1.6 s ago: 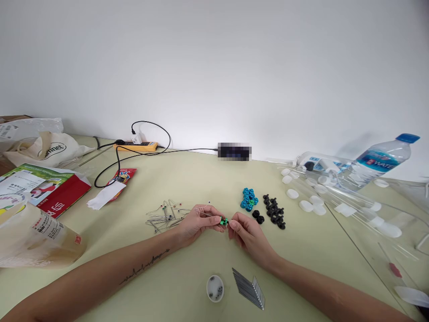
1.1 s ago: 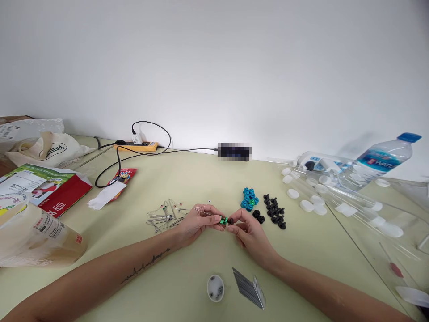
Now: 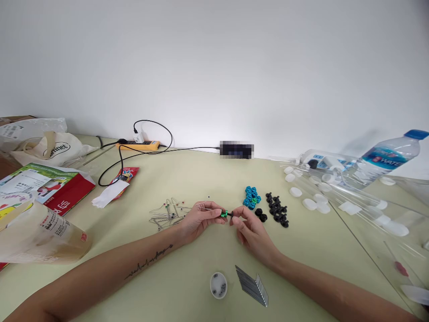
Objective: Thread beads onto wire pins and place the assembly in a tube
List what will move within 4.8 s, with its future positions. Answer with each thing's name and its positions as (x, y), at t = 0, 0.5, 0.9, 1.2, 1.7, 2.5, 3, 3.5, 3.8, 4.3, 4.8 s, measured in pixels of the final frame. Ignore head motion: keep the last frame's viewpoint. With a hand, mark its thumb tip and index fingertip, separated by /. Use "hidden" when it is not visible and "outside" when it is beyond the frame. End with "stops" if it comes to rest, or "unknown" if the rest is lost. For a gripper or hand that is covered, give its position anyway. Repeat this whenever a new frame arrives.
left hand: (222, 212)/(224, 212) (224, 215)/(225, 215) stops
right hand: (233, 218)/(233, 222) (233, 217)/(235, 228) (233, 221)/(236, 228) (234, 217)/(239, 232) (233, 219)/(237, 227) (233, 219)/(237, 224) (233, 219)/(235, 223) (234, 218)/(235, 223) (235, 216)/(238, 230) (233, 219)/(236, 227) (233, 218)/(236, 227)

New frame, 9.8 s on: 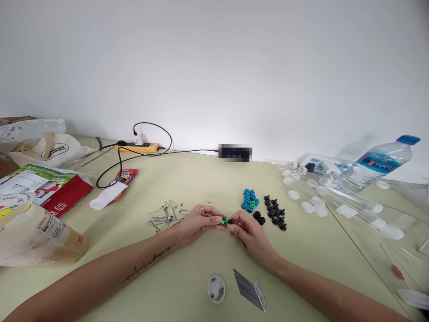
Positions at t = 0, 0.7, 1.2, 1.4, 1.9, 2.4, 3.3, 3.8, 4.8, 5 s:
right hand: (229, 223)/(233, 231) (231, 221)/(234, 233) (230, 222)/(234, 228) (232, 220)/(236, 235) (230, 221)/(234, 228) (230, 222)/(234, 227) (232, 220)/(235, 231) (232, 220)/(236, 232) (237, 215)/(233, 235) (241, 213)/(232, 214)

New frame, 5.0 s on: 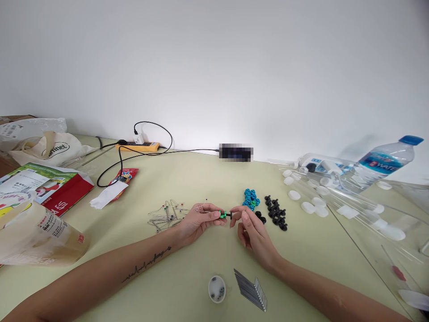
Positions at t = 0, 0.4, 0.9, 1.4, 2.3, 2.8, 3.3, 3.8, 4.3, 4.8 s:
wire pin with green and black beads: (225, 215) (224, 215) (228, 225) (226, 219) (226, 222) (226, 220) (226, 223) (224, 215) (225, 216) (227, 220)
left hand: (220, 214)/(222, 212) (221, 214)/(223, 212) (225, 225)/(227, 222) (223, 219)/(224, 217) (223, 220)/(224, 218) (223, 220)/(225, 218) (224, 224)/(226, 221) (220, 213)/(222, 212) (221, 215)/(223, 213) (223, 220)/(224, 218)
right hand: (242, 213)/(233, 214) (242, 212)/(232, 215) (234, 216)/(237, 233) (231, 220)/(234, 225) (231, 220)/(235, 229) (231, 221)/(235, 228) (233, 218)/(235, 237) (242, 213)/(231, 215) (242, 212)/(230, 218) (230, 222)/(234, 226)

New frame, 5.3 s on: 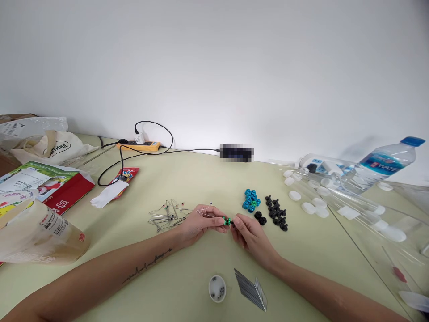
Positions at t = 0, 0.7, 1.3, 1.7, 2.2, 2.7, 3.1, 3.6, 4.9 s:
right hand: (233, 219)/(236, 233) (234, 217)/(236, 237) (241, 213)/(233, 221) (241, 214)/(232, 218) (230, 222)/(233, 226) (232, 219)/(234, 233) (233, 218)/(236, 237) (234, 219)/(231, 213) (232, 220)/(234, 228)

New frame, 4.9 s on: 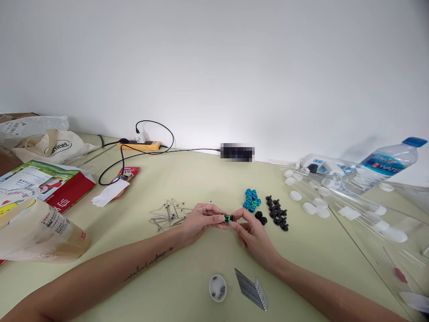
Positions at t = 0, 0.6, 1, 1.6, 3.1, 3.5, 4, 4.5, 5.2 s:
right hand: (232, 220)/(235, 227) (233, 220)/(237, 231) (234, 219)/(236, 229) (234, 218)/(237, 232) (242, 213)/(231, 213) (243, 213)/(231, 212) (243, 213)/(231, 213) (241, 213)/(233, 224) (232, 221)/(235, 225)

